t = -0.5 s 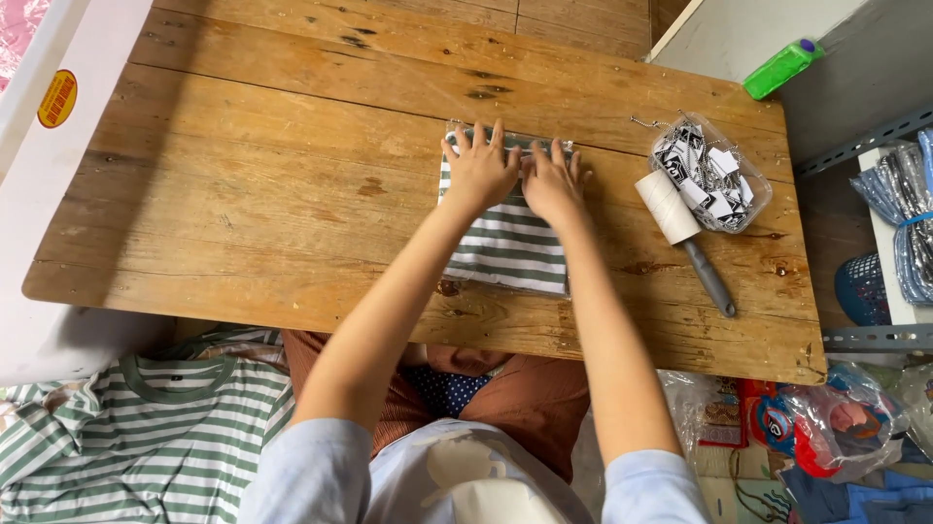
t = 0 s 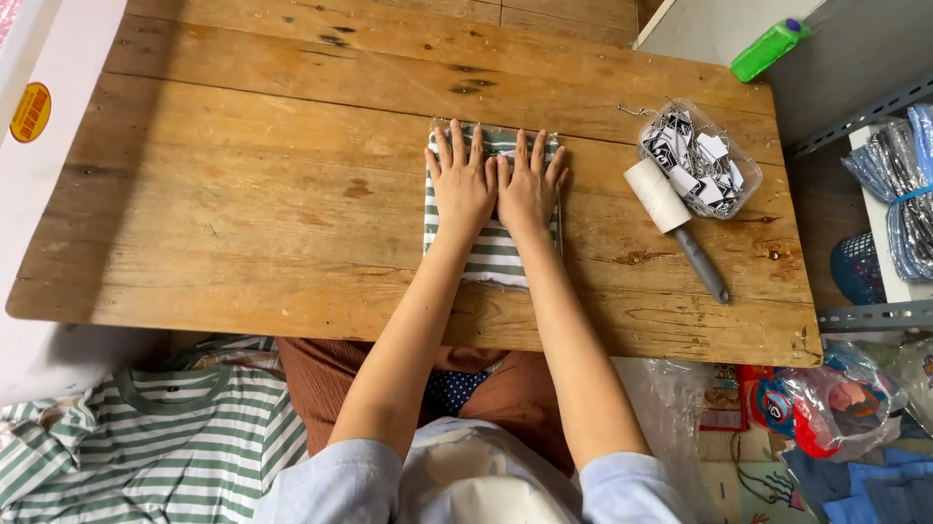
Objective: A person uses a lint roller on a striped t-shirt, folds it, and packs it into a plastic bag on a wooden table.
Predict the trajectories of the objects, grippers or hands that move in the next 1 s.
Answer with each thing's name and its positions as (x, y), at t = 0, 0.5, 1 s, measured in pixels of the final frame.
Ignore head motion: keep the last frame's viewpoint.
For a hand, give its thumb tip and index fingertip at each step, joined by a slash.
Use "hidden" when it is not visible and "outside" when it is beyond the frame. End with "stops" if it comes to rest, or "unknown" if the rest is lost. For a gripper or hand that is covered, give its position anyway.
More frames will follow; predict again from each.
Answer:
folded green and white striped t-shirt in clear bag: (493, 205) (492, 220) (500, 225)
left hand: (495, 164)/(478, 131) (498, 180)/(478, 139) (467, 172)/(454, 141)
right hand: (499, 161)/(521, 136) (505, 195)/(527, 159) (545, 222)/(573, 211)

